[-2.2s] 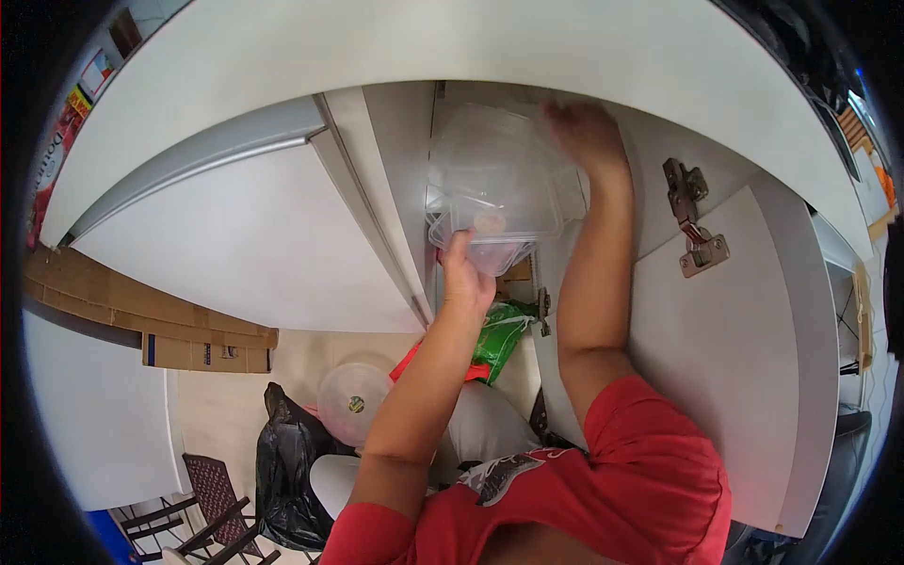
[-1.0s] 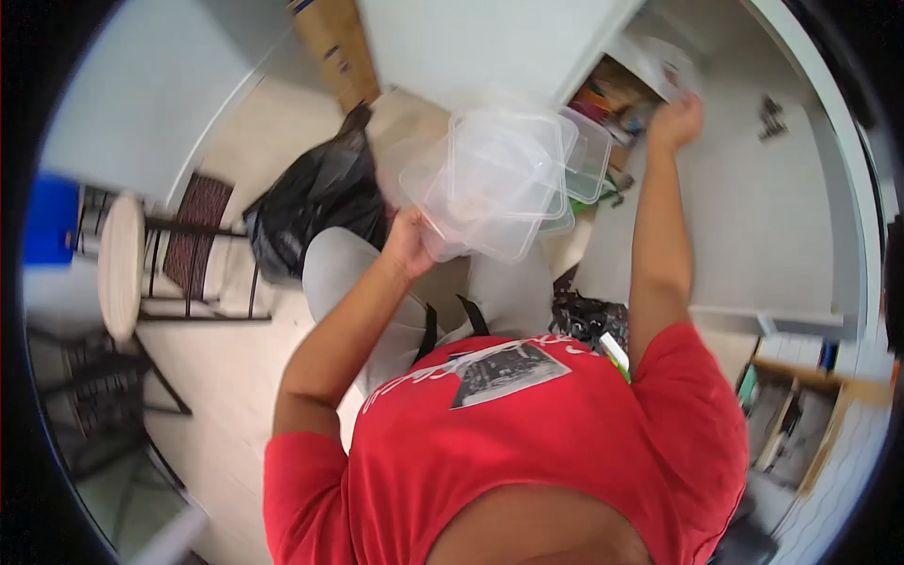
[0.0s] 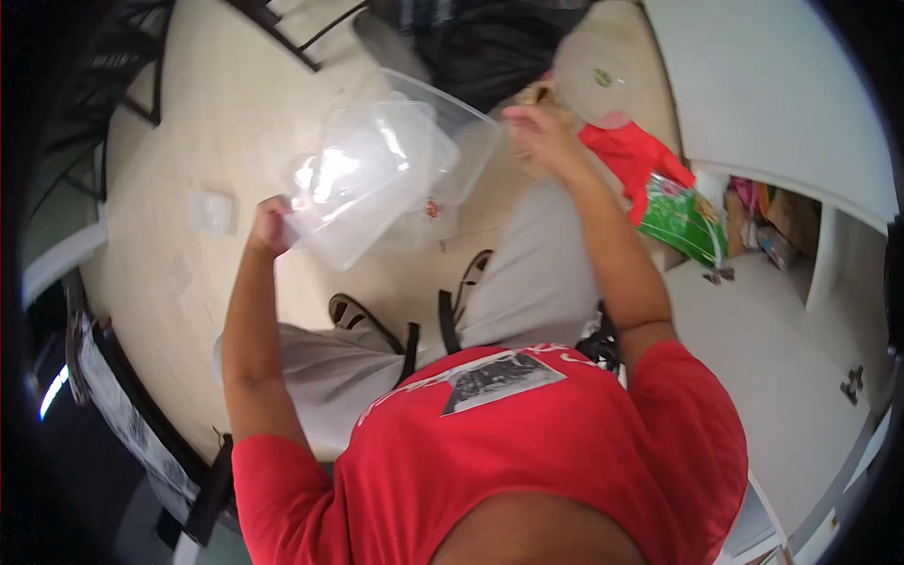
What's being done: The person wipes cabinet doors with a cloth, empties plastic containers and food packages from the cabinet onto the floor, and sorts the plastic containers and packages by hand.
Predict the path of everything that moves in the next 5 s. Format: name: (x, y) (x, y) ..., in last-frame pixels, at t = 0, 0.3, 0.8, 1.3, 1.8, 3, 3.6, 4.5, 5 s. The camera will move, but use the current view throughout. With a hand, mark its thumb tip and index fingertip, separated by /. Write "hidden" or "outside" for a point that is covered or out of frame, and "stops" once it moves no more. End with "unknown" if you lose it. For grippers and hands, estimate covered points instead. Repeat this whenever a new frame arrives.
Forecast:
stack of clear plastic lids and containers: (381, 169) (364, 200) (372, 189) (334, 194) (374, 200) (370, 175) stops
clear rectangular plastic tub: (212, 212) (212, 212) (204, 210) (221, 212) (239, 251) stops
clear rectangular plastic lid: (178, 273) (178, 273) (178, 273) (178, 273) (178, 273) (178, 273) (276, 332) (280, 272) (278, 271)
left hand: (284, 208)/(310, 194) (297, 218)/(317, 207) (212, 215)/(207, 222) (224, 237)/(221, 238) (257, 282)/(246, 274) (204, 261)/(190, 261) (294, 346)/(272, 351) (290, 297)/(283, 297) (292, 296)/(291, 291)
right hand: (515, 133)/(506, 118) (402, 166)/(432, 148) (383, 171)/(385, 171) (323, 187)/(325, 188) (355, 214)/(341, 184) (331, 217)/(311, 195) (286, 285)/(275, 278) (317, 245)/(319, 238) (307, 248)/(307, 241)

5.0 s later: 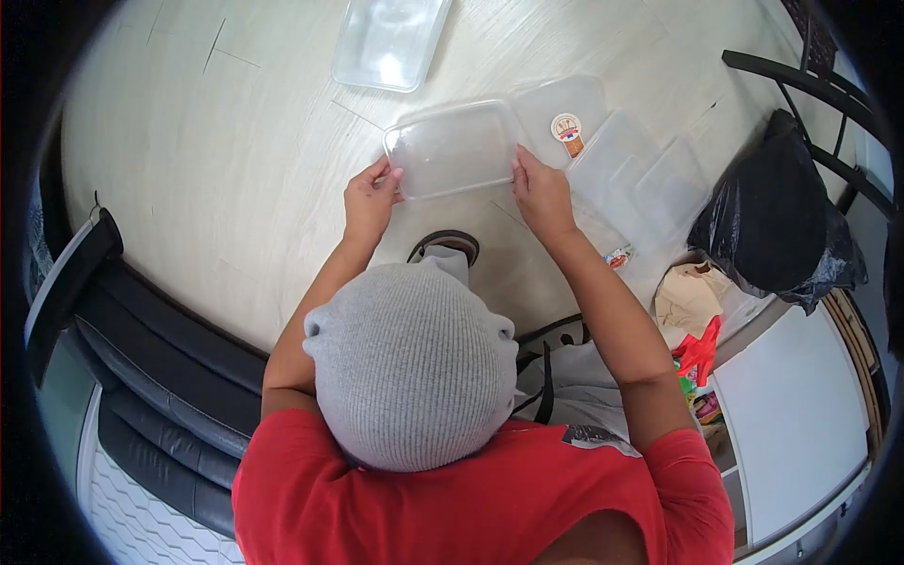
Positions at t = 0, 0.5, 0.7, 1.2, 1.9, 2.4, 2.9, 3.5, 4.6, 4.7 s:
clear rectangular plastic container: (452, 148) (448, 149) (449, 165) (460, 168) (488, 106) (493, 119) (423, 166) (413, 165) (439, 153) (438, 154)
clear lid with round orange sticker: (564, 127) (564, 127) (564, 127) (564, 127) (564, 127) (564, 127) (564, 127) (564, 127) (558, 145) (558, 146)
clear rectangular plastic lid: (452, 145) (449, 147) (449, 163) (464, 170) (470, 106) (491, 120) (516, 182) (629, 35) stops
left hand: (399, 171)/(394, 155) (404, 175)/(394, 152) (388, 151)/(376, 127) (423, 144)/(467, 129) (439, 91)/(485, 79) (470, 121)/(488, 84) (406, 136)/(446, 104) (396, 126)/(442, 113) (415, 114)/(465, 90) (415, 117)/(458, 90)
right hand: (514, 163)/(515, 149) (491, 120)/(506, 114) (504, 123)/(508, 124) (500, 103)/(497, 94) (450, 180)/(521, 90) (459, 202)/(531, 105) (518, 261)/(512, 168) (596, 185)/(644, 129) (604, 166)/(585, 157) (598, 171)/(584, 158)

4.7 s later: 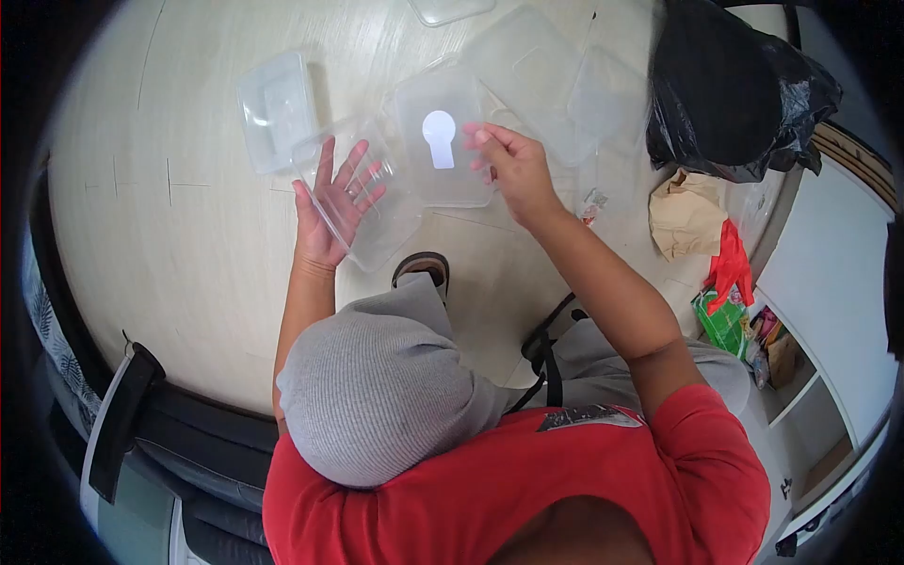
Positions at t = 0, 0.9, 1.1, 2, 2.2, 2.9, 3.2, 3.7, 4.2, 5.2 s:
clear rectangular plastic container: (357, 195) (336, 172) (337, 190) (370, 174) (370, 171) (371, 168) (368, 169) (370, 165) (373, 163) (411, 165)
clear rectangular plastic lid: hidden (521, 156) (445, 139) (348, 174) (343, 176) (338, 173) (330, 174) (334, 169) (364, 160) (395, 163)
left hand: (287, 179)/(335, 138) (289, 153)/(306, 128) (261, 169)/(339, 133) (283, 142)/(366, 108) (285, 141)/(367, 109) (284, 146)/(362, 109) (279, 146)/(364, 111) (281, 144)/(366, 107) (286, 136)/(360, 104) (335, 113)/(370, 97)
right hand: (477, 135)/(464, 133) (512, 199)/(521, 191) (500, 201)/(514, 191) (435, 244)/(434, 238) (434, 248)/(431, 243) (433, 229)/(422, 214) (435, 239)/(426, 226) (432, 226)/(429, 213) (426, 210)/(414, 156) (442, 81)/(435, 75)

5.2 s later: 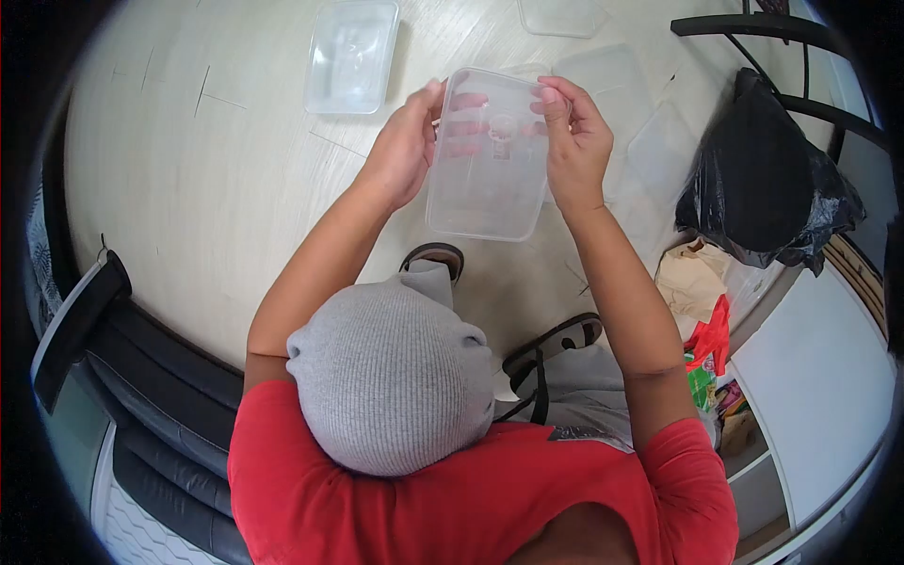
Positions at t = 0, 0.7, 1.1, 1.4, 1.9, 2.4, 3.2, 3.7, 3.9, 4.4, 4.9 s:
clear rectangular plastic container: (489, 158) (485, 138) (480, 137) (479, 133) (436, 133) (406, 159) (440, 163) (479, 151) (485, 150) (480, 125) (487, 100)
clear rectangular plastic lid: (489, 153) (484, 130) (479, 131) (479, 126) (434, 123) (406, 146) (484, 69) stops
clear rectangular plastic lid: (553, 166) (553, 166) (553, 166) (553, 166) (553, 166) (553, 166) (539, 164) (475, 142) (481, 143) (477, 115) (483, 92)
left hand: (440, 79)/(467, 77) (443, 59)/(463, 62) (445, 54)/(464, 55) (436, 55)/(453, 51) (372, 99)/(416, 86) (337, 138)/(417, 116) (398, 143)/(398, 109) (429, 115)/(454, 97) (452, 123)/(456, 91) (450, 117)/(447, 101) (448, 112)/(455, 115)
right hand: (549, 93)/(540, 83) (548, 60)/(514, 69) (552, 68)/(521, 65) (548, 77)/(518, 69) (495, 138)/(471, 142) (472, 149)/(464, 159) (580, 133)/(575, 130) (528, 121)/(523, 116) (524, 126)/(529, 122) (524, 123)/(511, 132) (540, 111)/(510, 115)

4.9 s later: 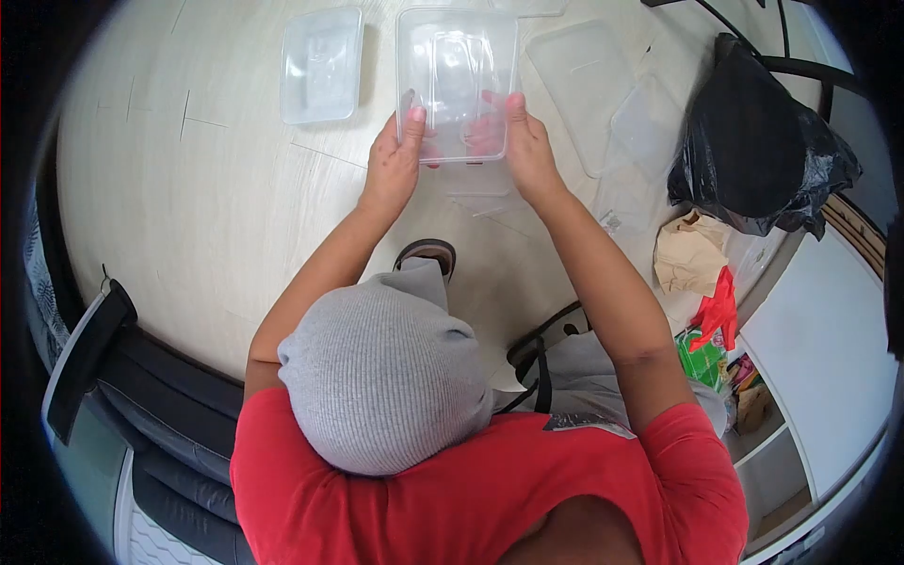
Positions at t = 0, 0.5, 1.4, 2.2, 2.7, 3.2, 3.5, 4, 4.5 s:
clear rectangular plastic container: (456, 90) (446, 91) (388, 170) (350, 149) (384, 164) (402, 171) (451, 160) (455, 141) (442, 153)
clear lid with round orange sticker: (486, 134) (486, 134) (486, 134) (486, 134) (514, 148) (535, 152) (461, 148) (453, 128) (438, 147)
clear rectangular plastic lid: (456, 85) (444, 84) (380, 168) (452, 9) stops
left hand: (416, 106)/(427, 109) (423, 114)/(404, 97) (349, 163)/(379, 143) (302, 143)/(349, 115) (329, 147)/(388, 131) (367, 158)/(372, 136) (400, 123)/(412, 111) (425, 125)/(416, 101) (411, 73)/(420, 99)
right hand: (509, 95)/(483, 103) (493, 110)/(472, 114) (447, 190)/(440, 177) (493, 145)/(509, 139) (521, 154)/(545, 137) (561, 155)/(571, 139) (491, 148)/(498, 121) (500, 127)/(497, 111) (501, 96)/(482, 120)

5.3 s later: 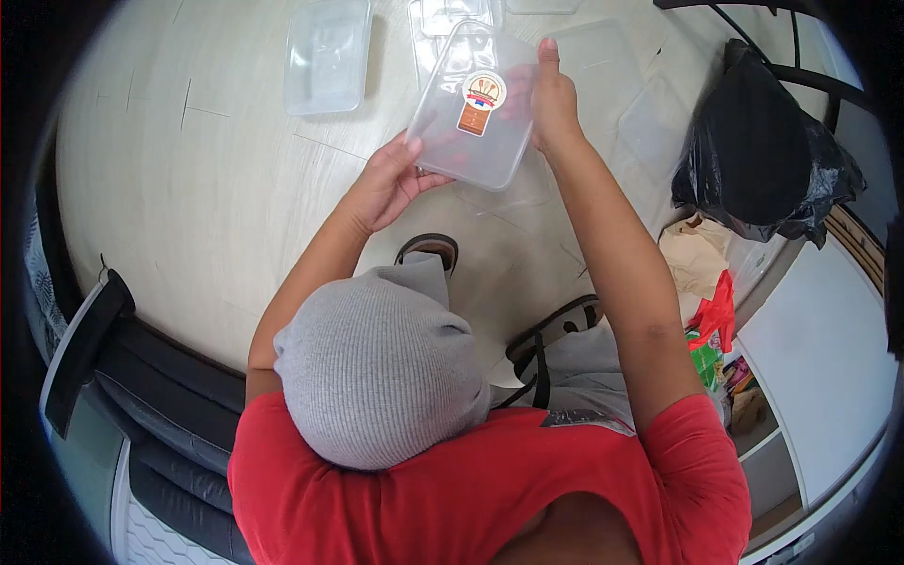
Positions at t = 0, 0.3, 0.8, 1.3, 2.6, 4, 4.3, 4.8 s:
clear rectangular plastic container: (475, 110) (476, 109) (433, 101) (386, 97) (362, 169) hidden (330, 170) (330, 170)
clear rectangular plastic tub: (328, 56) (328, 56) (328, 56) (328, 56) (360, 60) (381, 99) (259, 144) (253, 226)
clear rectangular plastic tub: hidden hidden hidden hidden hidden (398, 85) (408, 59) (346, 169)
clear lid with round orange sticker: (479, 99) (482, 100) (437, 90) (405, 88) (495, 118) stops
left hand: (415, 128)/(445, 123) (394, 126)/(450, 120) (378, 95)/(450, 94) (384, 99)/(391, 85) (315, 185)/(327, 192) (396, 123)/(353, 76) (220, 167)/(251, 121) (213, 243)/(244, 207)
right hand: (552, 41)/(508, 77) (562, 33)/(511, 69) (457, 101)/(490, 69) (413, 172)/(417, 135) (386, 111)/(387, 89) (442, 155)/(437, 128) (462, 119)/(473, 107) (397, 169)/(391, 165)

